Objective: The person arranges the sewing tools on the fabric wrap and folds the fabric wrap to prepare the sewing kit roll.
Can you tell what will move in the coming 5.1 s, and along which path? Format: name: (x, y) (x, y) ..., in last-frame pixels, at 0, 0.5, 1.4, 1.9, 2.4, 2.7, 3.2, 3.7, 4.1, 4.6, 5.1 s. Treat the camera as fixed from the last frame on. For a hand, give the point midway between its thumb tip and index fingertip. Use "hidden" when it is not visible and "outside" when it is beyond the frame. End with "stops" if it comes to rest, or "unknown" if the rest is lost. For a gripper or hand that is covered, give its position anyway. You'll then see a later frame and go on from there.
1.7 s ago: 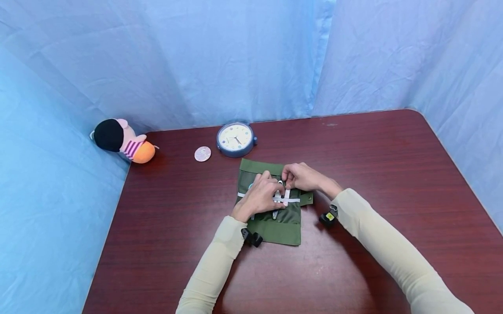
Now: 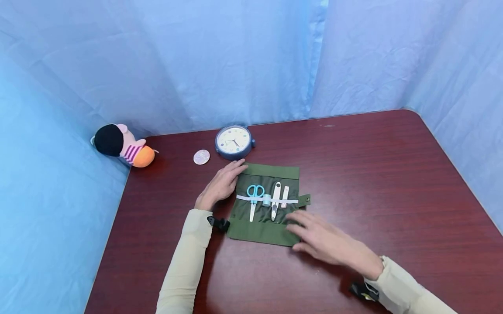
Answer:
green fabric tool wrap: (266, 204) (266, 205) (278, 201) (281, 199) (284, 194) (286, 191) stops
small pale pink needle case: (284, 197) (284, 197) (290, 187) (289, 183) (288, 176) (286, 174) (283, 173) stops
left hand: (247, 170) (243, 177) (237, 188) (236, 199) (240, 209) (244, 216) (253, 227) (255, 228) (255, 218) stops
right hand: (293, 236) (294, 256) (318, 233) (325, 216) (326, 193) (323, 188) (323, 182) (320, 178) (321, 181) (319, 214) (327, 211)

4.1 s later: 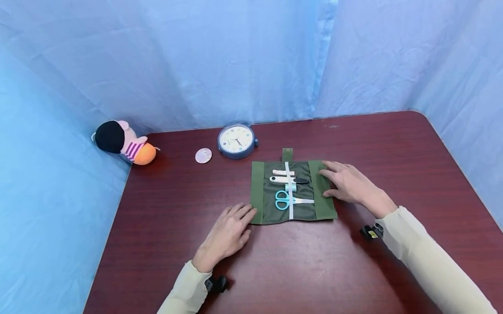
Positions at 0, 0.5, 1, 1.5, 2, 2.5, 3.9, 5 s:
small pale pink needle case: (284, 173) (284, 173) (284, 173) (284, 173) (284, 173) (284, 173) (284, 173) (282, 187)
left hand: (258, 219) (261, 217) (259, 216) (258, 209) (258, 201) (258, 198) (268, 203) (263, 212)
right hand: (324, 183) (322, 216) (331, 214) (329, 202) (327, 194) (326, 193) (320, 201) (317, 206)

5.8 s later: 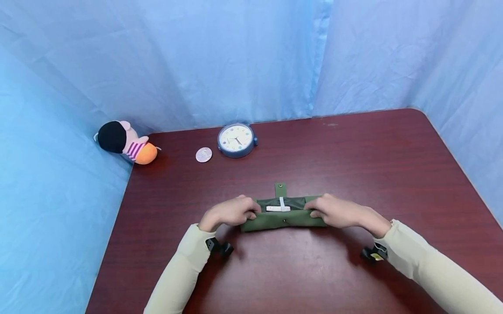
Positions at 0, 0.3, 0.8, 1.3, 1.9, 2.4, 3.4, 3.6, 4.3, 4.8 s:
left hand: (256, 217) (258, 209) (259, 203) (260, 201) (264, 195) (283, 217) stops
right hand: (312, 216) (308, 207) (308, 200) (309, 200) (312, 201) (311, 203) (284, 188) (285, 188) (286, 194) (288, 199)

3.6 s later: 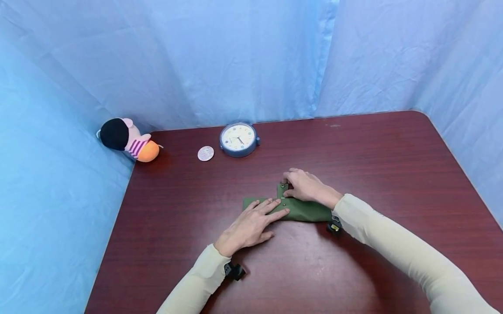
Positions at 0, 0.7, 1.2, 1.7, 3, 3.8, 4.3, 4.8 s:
right hand: (286, 189) (288, 194) (289, 199) (289, 202) (290, 204) (290, 213) stops

